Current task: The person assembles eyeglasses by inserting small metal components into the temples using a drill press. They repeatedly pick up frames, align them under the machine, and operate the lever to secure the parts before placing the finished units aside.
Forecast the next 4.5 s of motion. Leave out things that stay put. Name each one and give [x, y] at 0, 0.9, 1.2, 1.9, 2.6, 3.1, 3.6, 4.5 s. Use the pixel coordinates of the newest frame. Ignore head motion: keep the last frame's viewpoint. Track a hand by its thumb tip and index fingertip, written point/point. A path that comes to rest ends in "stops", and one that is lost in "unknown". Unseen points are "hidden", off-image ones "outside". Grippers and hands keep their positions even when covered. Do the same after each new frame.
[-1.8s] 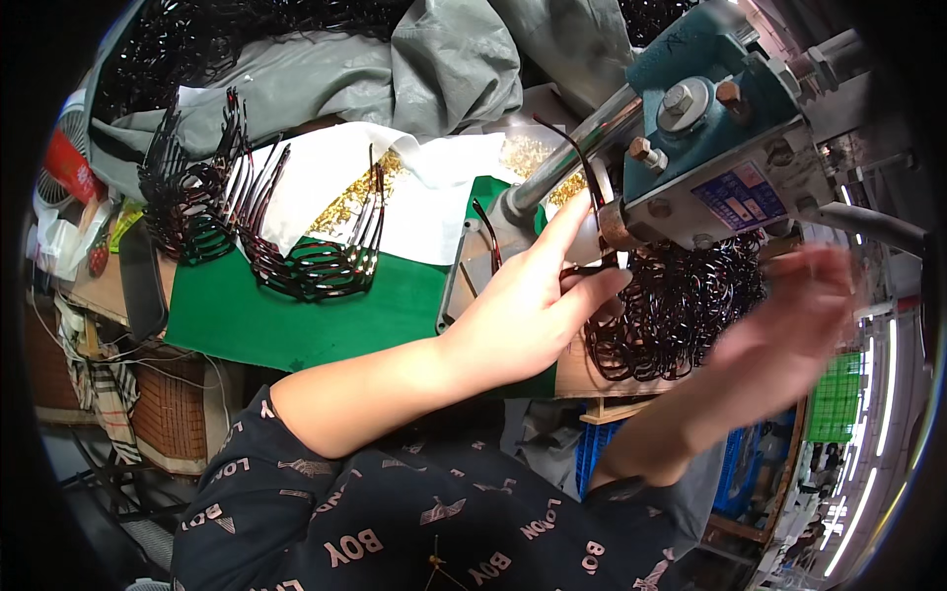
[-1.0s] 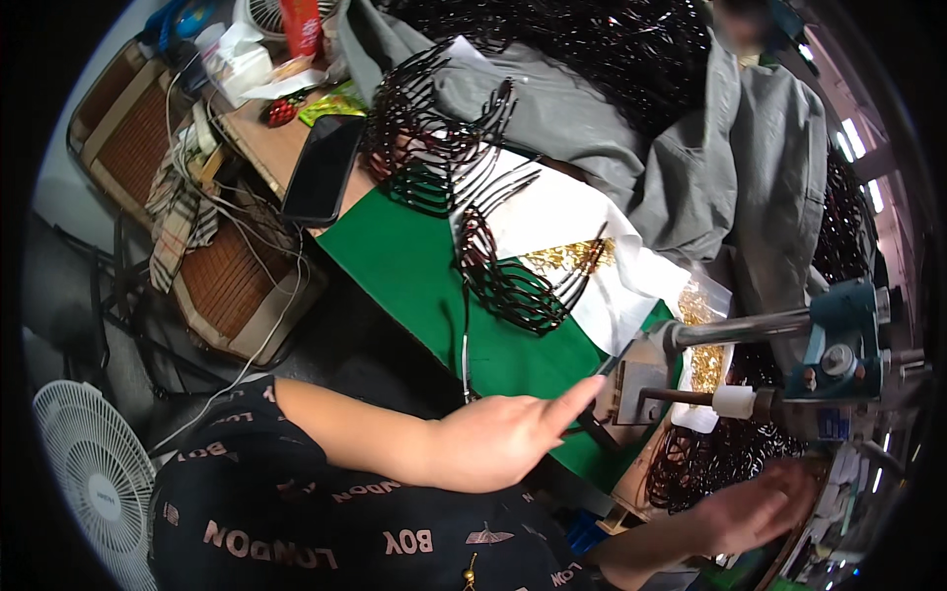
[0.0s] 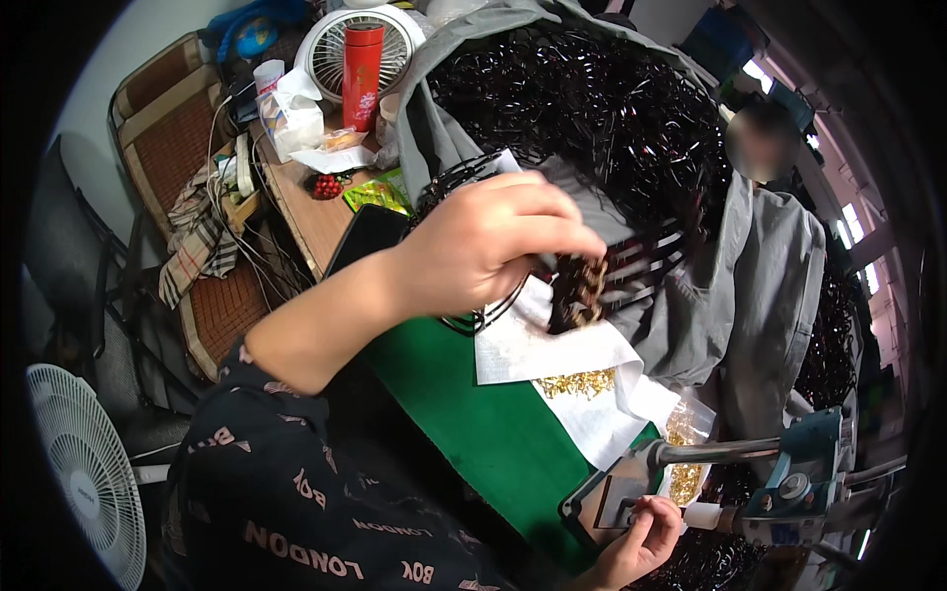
tortoiseshell eyeglass frame: hidden hidden hidden [496, 316] [568, 428] [585, 472] [626, 493] [689, 506]
left hand: [524, 250]/[587, 248] [436, 70]/[448, 63] [527, 104]/[559, 68] [549, 191]/[556, 170] [575, 473]/[615, 400] [596, 513]/[638, 469] [636, 508]/[662, 474] [705, 532]/[722, 493]
right hand: [649, 508]/[650, 502] [613, 485]/[616, 478] [586, 413]/[593, 405] [594, 387]/[598, 384] [601, 429]/[608, 424] [608, 515]/[621, 503] [613, 538]/[632, 526] unknown

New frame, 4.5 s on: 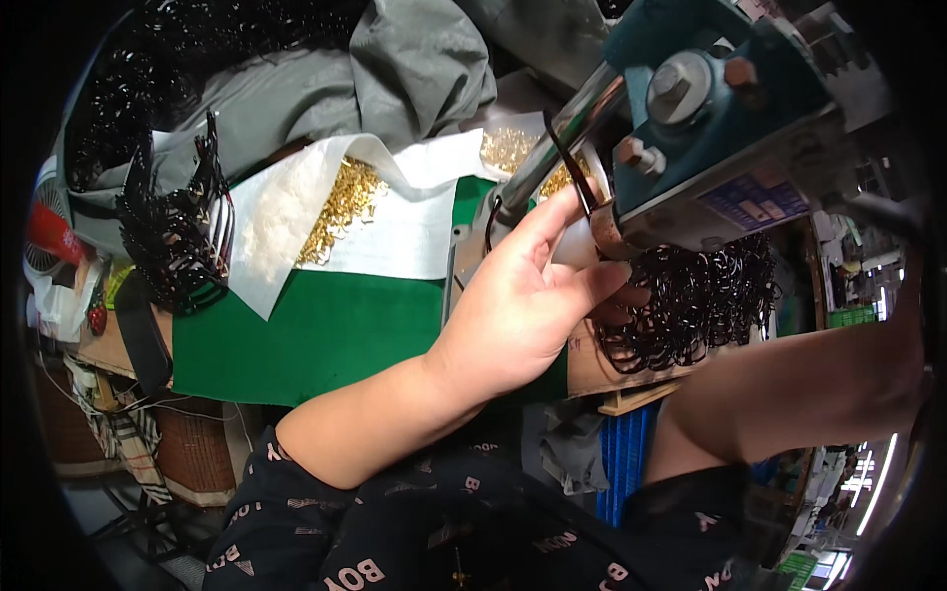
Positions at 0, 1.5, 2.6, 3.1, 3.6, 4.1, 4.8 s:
tortoiseshell eyeglass frame: [559, 251] [284, 338] [435, 349] [551, 268] [474, 284] [294, 298] [294, 298]
left hand: [615, 273]/[605, 198] [367, 349]/[343, 291] [494, 400]/[506, 285] [633, 284]/[618, 197] [557, 305]/[529, 222] [117, 134]/[117, 124] unknown

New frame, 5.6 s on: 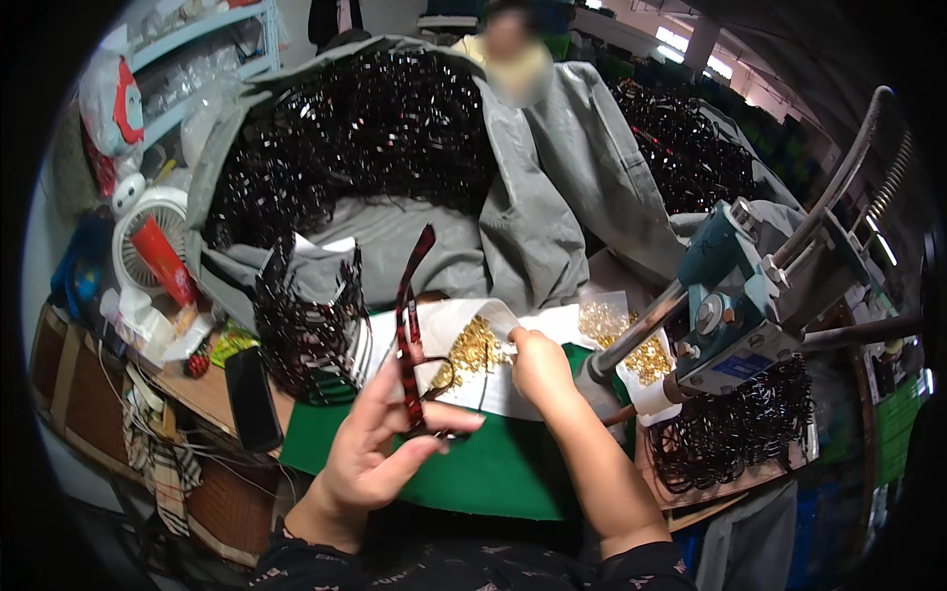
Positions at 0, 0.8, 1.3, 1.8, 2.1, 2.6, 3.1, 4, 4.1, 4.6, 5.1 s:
press lever handle: [867, 332] [867, 332] [867, 332] [867, 332] [867, 332] [850, 348] [870, 316] stops
tortoiseshell eyeglass frame: [422, 384] [529, 425] [549, 431] [582, 431] [616, 418] [633, 413] [488, 419] [431, 409] [436, 409] [559, 450] [554, 454]
small gold metal ornament: hidden [585, 422] [573, 434] [622, 422] [649, 414] hidden hidden hidden hidden hidden hidden
small gold metal ornament: hidden hidden hidden hidden hidden hidden hidden hidden hidden [643, 473] [601, 465]
left hand: [432, 441]/[416, 350] [570, 450]/[578, 394] [581, 453]/[587, 399] [589, 436]/[603, 399] [656, 444]/[653, 375] [681, 412]/[682, 363] [477, 386]/[486, 356] [491, 464]/[489, 442] [474, 461]/[467, 432] [590, 488]/[610, 415] [590, 484]/[609, 414]
right hand: [520, 354]/[516, 339] [583, 432]/[599, 421] [591, 458]/[601, 429] [620, 456]/[633, 423] [648, 438]/[646, 425] [888, 485]/[874, 455] [698, 368]/[700, 359] [663, 362]/[666, 360] [667, 362]/[670, 360] [640, 476]/[645, 463] [597, 470]/[607, 448]

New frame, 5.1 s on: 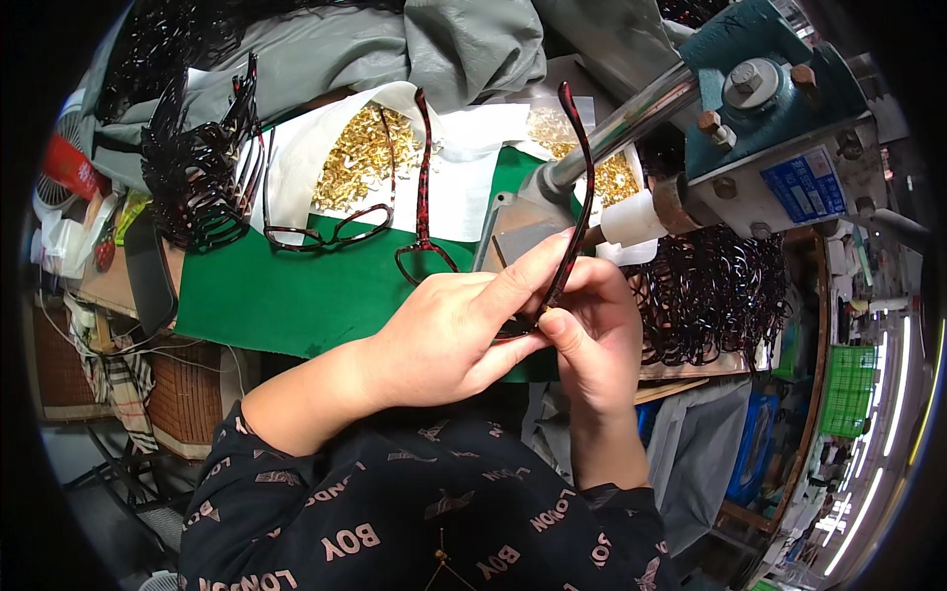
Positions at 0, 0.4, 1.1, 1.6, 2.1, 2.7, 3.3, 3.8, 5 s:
press lever handle: [900, 228] [900, 228] [867, 270] [890, 257] [911, 244] stops
tortoiseshell eyeglass frame: [476, 288] [569, 269] [587, 228] [347, 275] [313, 244] stops
tortoiseshell eyeglass frame: hidden hidden hidden hidden hidden hidden [158, 249] [469, 283] [592, 262]
small gold metal ornament: [545, 312] [619, 265] hidden hidden hidden hidden hidden hidden hidden
small gold metal ornament: hidden hidden hidden hidden hidden hidden hidden [561, 324] [630, 268]
left hand: [528, 339]/[559, 232] [619, 314]/[618, 194] [678, 255]/[648, 183] [418, 300]/[398, 254] [168, 51]/[157, 50] unknown
right hand: [537, 319]/[554, 286] [627, 275]/[616, 261] unknown

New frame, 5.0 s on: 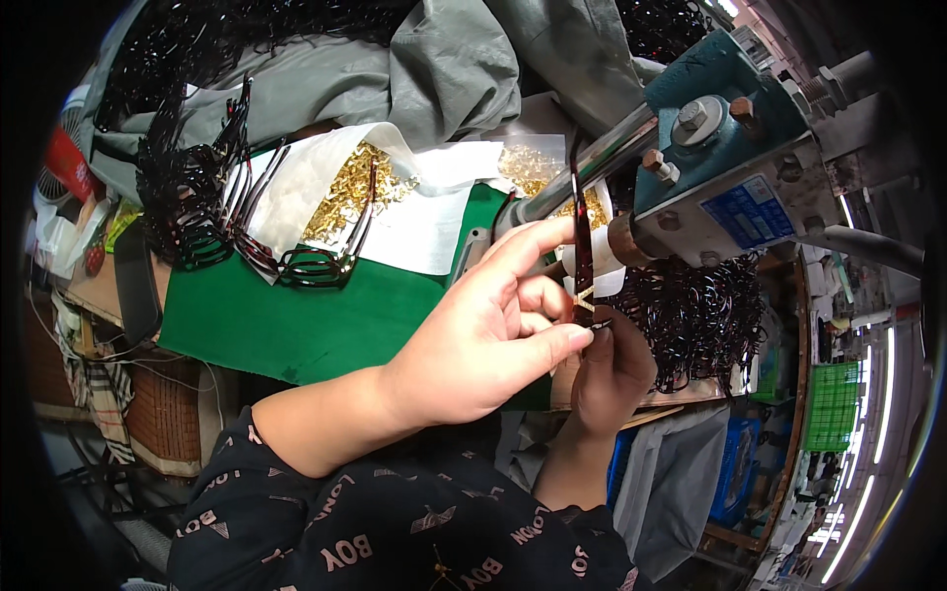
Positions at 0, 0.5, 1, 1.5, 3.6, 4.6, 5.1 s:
press lever handle: [876, 248] [869, 243] [870, 238] [870, 238] [864, 265] [888, 254] [888, 254]
tortoiseshell eyeglass frame: [550, 295] [555, 266] [427, 264] [317, 255] [555, 274] [286, 260] [290, 284]
left hand: [587, 328]/[581, 222] [623, 281]/[606, 194] [441, 214]/[453, 163] [359, 275]/[349, 210] [632, 296]/[613, 209] [354, 307]/[331, 290] [172, 81]/[194, 67]

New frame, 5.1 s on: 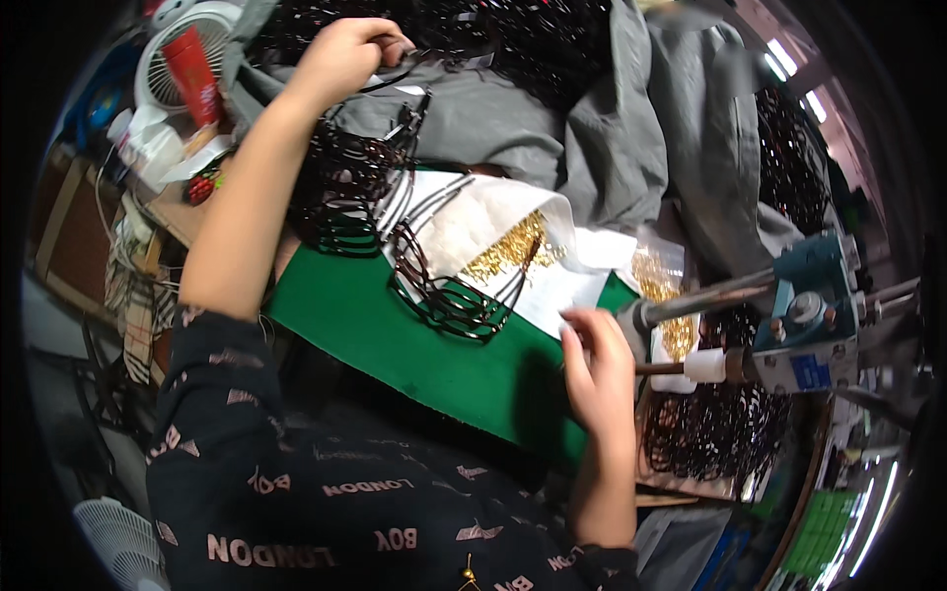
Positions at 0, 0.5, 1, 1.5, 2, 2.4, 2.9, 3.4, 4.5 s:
tortoiseshell eyeglass frame: [388, 77] [320, 270] [522, 313] [573, 358] [585, 370] [596, 377] [662, 391] [682, 372] [458, 296]
small gold metal ornament: hidden hidden hidden [591, 398] [630, 400] [656, 401] [693, 401] hidden hidden
left hand: [363, 55]/[389, 53] [280, 173]/[310, 111] [523, 356]/[543, 278] [572, 405]/[601, 353] [565, 422]/[607, 372] [578, 435]/[617, 387] [688, 430]/[704, 351] [719, 400]/[733, 340] [473, 350]/[502, 319]
right hand: [572, 332]/[573, 318] [565, 247]/[565, 243] [577, 288]/[576, 284] [593, 417]/[605, 399] [599, 421]/[615, 411] [599, 427]/[608, 394] [681, 425]/[676, 410] unknown

